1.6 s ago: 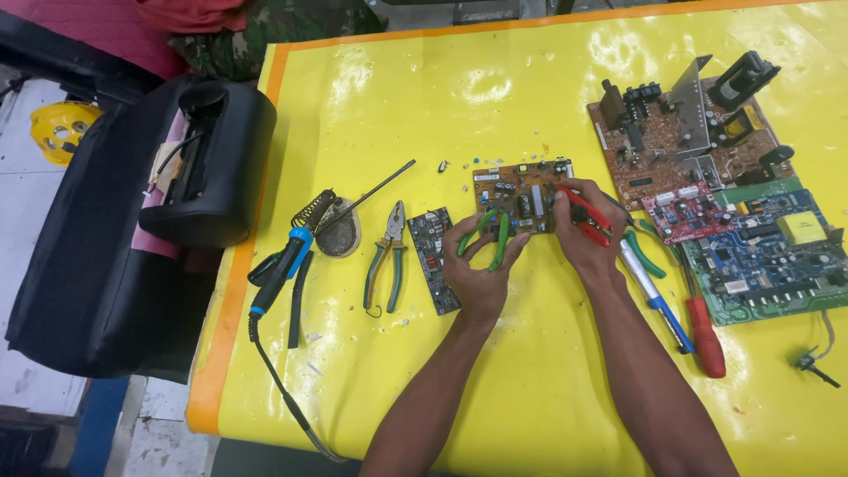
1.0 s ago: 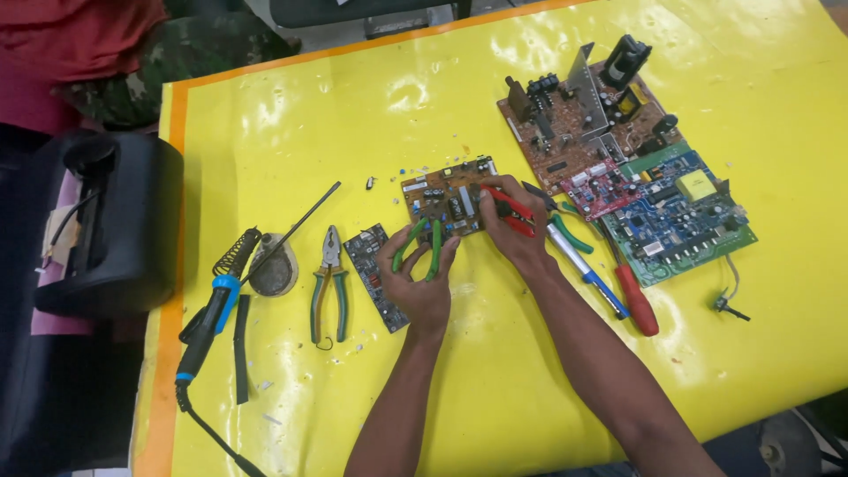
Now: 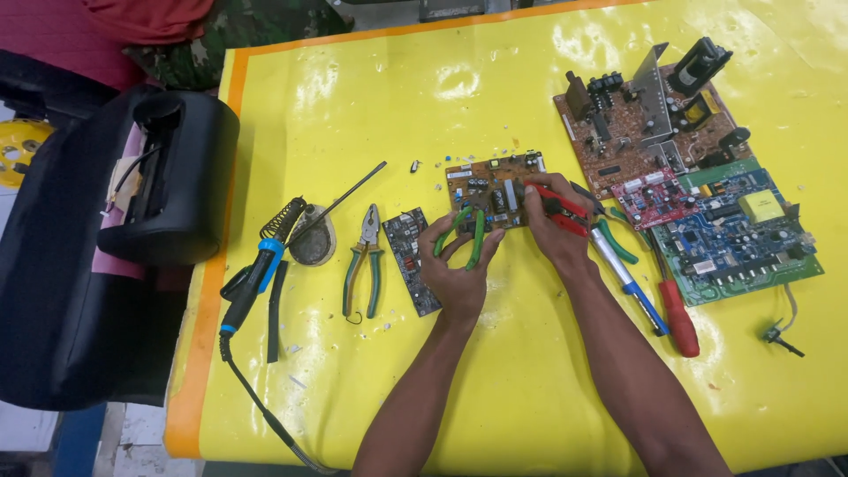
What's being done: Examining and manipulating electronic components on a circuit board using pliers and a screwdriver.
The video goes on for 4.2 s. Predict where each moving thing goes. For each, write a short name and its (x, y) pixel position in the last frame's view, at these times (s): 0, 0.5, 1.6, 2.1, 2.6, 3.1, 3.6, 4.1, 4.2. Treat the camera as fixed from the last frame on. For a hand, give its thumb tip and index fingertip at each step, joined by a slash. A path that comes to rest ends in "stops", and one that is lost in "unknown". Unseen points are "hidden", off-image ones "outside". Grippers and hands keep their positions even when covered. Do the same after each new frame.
red-handled cutting pliers: (556, 205) (555, 207) (557, 202) (558, 204) (555, 203) (572, 200) (579, 198) (589, 194) (579, 197)
right hand: (530, 190)/(526, 181) (530, 193)/(526, 185) (533, 188)/(530, 179) (530, 191)/(526, 183) (534, 189)/(531, 180) (535, 191)/(530, 183) (549, 186)/(543, 177) stops

